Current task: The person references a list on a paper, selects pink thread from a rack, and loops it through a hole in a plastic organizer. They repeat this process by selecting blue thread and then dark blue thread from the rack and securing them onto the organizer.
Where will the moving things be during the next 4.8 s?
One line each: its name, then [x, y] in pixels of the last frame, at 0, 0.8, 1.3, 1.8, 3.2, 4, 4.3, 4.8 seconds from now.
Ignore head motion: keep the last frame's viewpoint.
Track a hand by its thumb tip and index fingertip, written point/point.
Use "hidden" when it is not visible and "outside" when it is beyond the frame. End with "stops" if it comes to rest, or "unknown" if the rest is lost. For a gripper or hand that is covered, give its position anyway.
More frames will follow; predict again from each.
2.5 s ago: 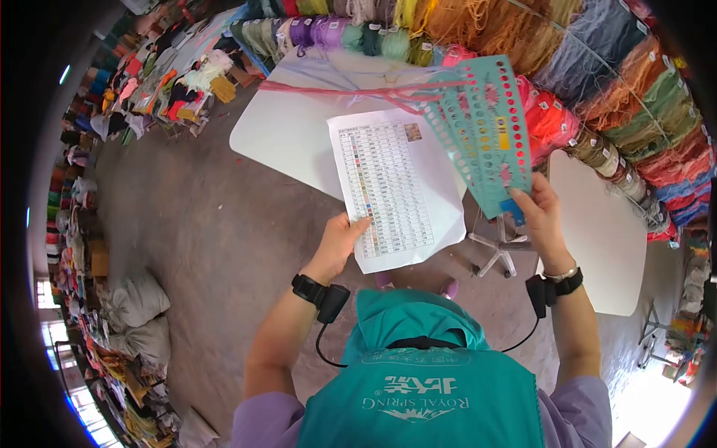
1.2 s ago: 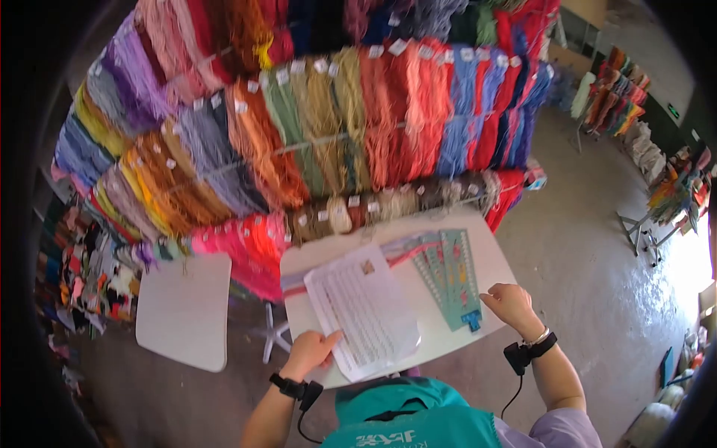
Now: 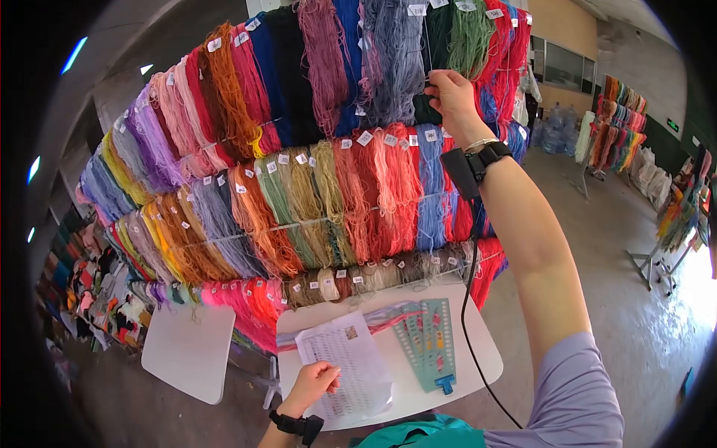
blue-gray thread strands: [427, 62] [437, 69] [449, 72] [461, 147] [424, 320] [429, 317] [427, 317] [426, 312]
left hand: [337, 370]/[339, 377] [347, 370]/[349, 375] [352, 366]/[354, 371] [372, 355]/[372, 362] [377, 302]/[388, 330] [390, 301]/[397, 324] [387, 297]/[395, 318] [403, 262]/[421, 277]
right hand: [430, 74]/[429, 74] [442, 70]/[445, 70] [456, 79]/[460, 80] [485, 206]/[484, 204] [430, 76]/[430, 74] [467, 91]/[464, 89] [476, 173]/[473, 174] [533, 338]/[534, 339]

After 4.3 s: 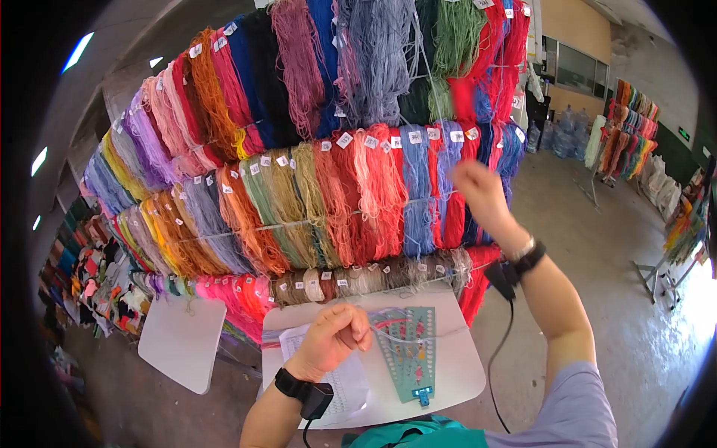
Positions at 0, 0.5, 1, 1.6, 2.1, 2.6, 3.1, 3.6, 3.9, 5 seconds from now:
blue-gray thread strands: [387, 334] [401, 323] [394, 307] [374, 332] [375, 333] [373, 333] [367, 336] [365, 340] [366, 343] [353, 348]
left hand: [345, 310]/[353, 331] [368, 273]/[386, 290] [327, 284]/[353, 322] [283, 308]/[309, 332] [291, 308]/[315, 332] [290, 311]/[315, 334] [284, 314]/[308, 338] [283, 317]/[309, 340] [283, 323]/[310, 344] [267, 330]/[294, 351]
right hand: [457, 179]/[455, 180] [520, 356]/[521, 356] [423, 234]/[420, 234] [416, 83]/[417, 83] [432, 85]/[431, 85] [413, 72]/[413, 71] [399, 64]/[400, 62] [415, 77]/[415, 76] [420, 73]/[422, 73] [391, 49]/[394, 51]

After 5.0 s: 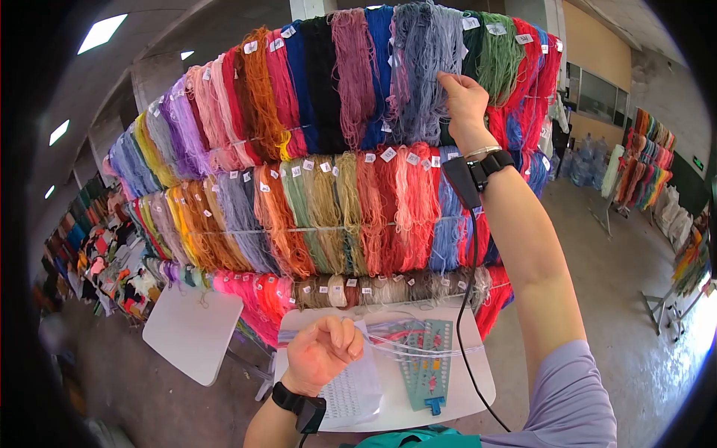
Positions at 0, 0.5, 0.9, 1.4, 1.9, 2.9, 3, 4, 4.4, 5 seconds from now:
blue-gray thread strands: [392, 346] [388, 345] [373, 333] [248, 360] [366, 359] [391, 347] [395, 348] [387, 343] [395, 336] [395, 343]
left hand: [310, 324]/[333, 347] [308, 320]/[328, 343] [277, 299]/[292, 312] [181, 305]/[175, 292] [435, 342]/[440, 332] [385, 345]/[387, 351] [389, 347]/[391, 354] [391, 344]/[393, 350] [386, 340]/[389, 345] [396, 345]/[398, 349]
right hand: [441, 74]/[443, 76] [462, 84]/[467, 88] [492, 244]/[488, 245] [546, 359]/[548, 359] [438, 329]/[435, 328] [501, 306]/[503, 295] [478, 313]/[479, 296] [399, 345]/[398, 342] [418, 340]/[417, 337] [405, 351]/[399, 339]

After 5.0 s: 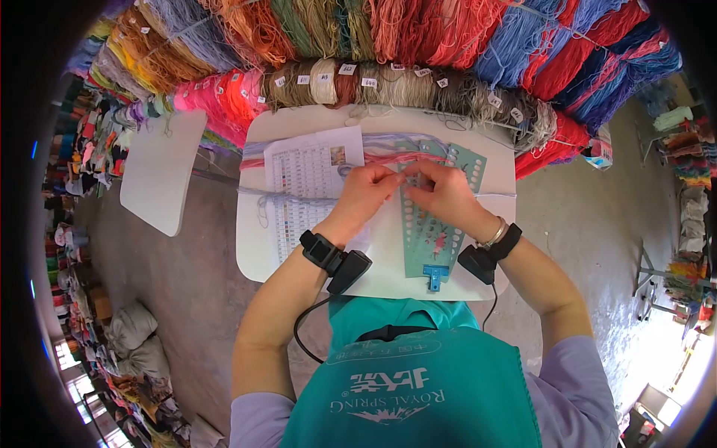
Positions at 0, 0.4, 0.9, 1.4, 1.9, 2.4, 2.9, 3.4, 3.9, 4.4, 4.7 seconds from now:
blue-gray thread strands: [401, 175] [397, 168] [351, 176] [397, 162] [398, 159] [359, 173] [326, 164] [345, 167] stops
left hand: [401, 179]/[403, 184] [388, 168]/[396, 168] [400, 170]/[403, 164] [392, 164]/[394, 166] [399, 165]/[404, 169] [336, 149]/[327, 160] [255, 143]/[290, 138] [268, 132]/[307, 125] [191, 148]/[204, 142] [414, 176]/[416, 179] [406, 168]/[410, 171]
right hand: [414, 191]/[408, 170] [415, 169]/[414, 164] [416, 169]/[415, 163] [410, 171]/[414, 165] [400, 158]/[411, 158] [402, 156]/[413, 160] [401, 162]/[406, 158] [432, 150]/[422, 148] [677, 204]/[674, 201] [429, 190]/[424, 169] [428, 172]/[427, 170]

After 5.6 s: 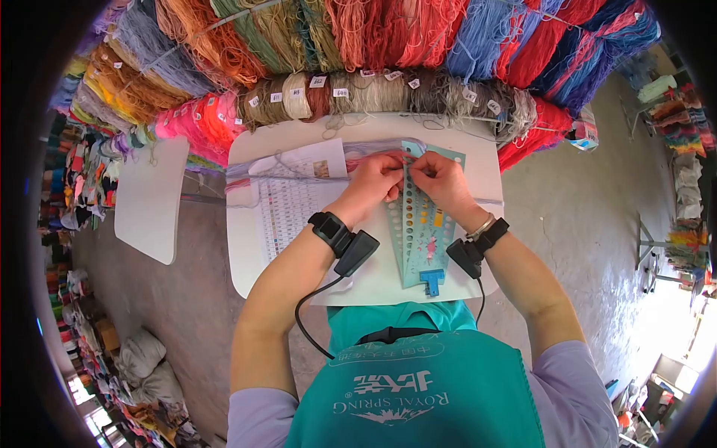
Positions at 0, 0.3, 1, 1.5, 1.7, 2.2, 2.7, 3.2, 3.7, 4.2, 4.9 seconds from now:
blue-gray thread strands: [330, 179] [326, 180] [331, 178] [302, 177] [348, 181] [348, 176] [365, 185] [434, 178] [441, 173] [470, 181] [471, 178]
left hand: [401, 173]/[404, 173] [387, 167]/[388, 168] [395, 169]/[391, 175] [200, 169]/[211, 166] [267, 159]/[312, 149] [327, 178]/[332, 174] [328, 165]/[333, 164] [434, 181]/[438, 178] [418, 171]/[422, 180] [409, 154]/[410, 162] [427, 161]/[427, 163]
right hand: [412, 173]/[415, 172] [407, 174]/[412, 169] [400, 165]/[407, 162] [404, 172]/[406, 162] [383, 179]/[386, 168] [508, 140]/[502, 154] [622, 172]/[615, 161] [443, 189]/[435, 164] [492, 191]/[483, 187] [591, 198]/[582, 196] [572, 202]/[568, 186]

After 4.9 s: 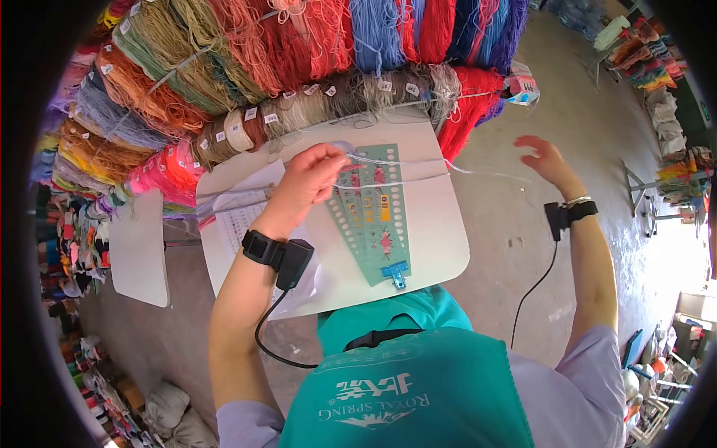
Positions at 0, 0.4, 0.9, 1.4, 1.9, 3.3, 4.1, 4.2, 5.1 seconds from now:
teal plastic thread organizer: [373, 213] [373, 213] [373, 213] [373, 213] [373, 213] [372, 218] [371, 219] [370, 219] [352, 227]
blue-gray thread strands: [398, 164] [365, 152] [335, 170] [361, 174] [362, 184] [355, 173] [333, 172] [293, 187] [252, 212]
left hand: [342, 159]/[345, 160] [351, 147]/[356, 151] [315, 159]/[326, 159] [354, 180]/[360, 179] [346, 173]/[355, 171] [346, 173]/[352, 176] [311, 173]/[306, 185] [260, 186]/[254, 198] [248, 250]/[239, 232]
right hand: [526, 160]/[518, 145] [387, 151]/[382, 157] [525, 66]/[511, 63] [369, 189]/[361, 171] [375, 167]/[376, 166] [363, 176]/[370, 169] [362, 166]/[367, 160] [363, 169]/[368, 161] [323, 224]/[303, 209]

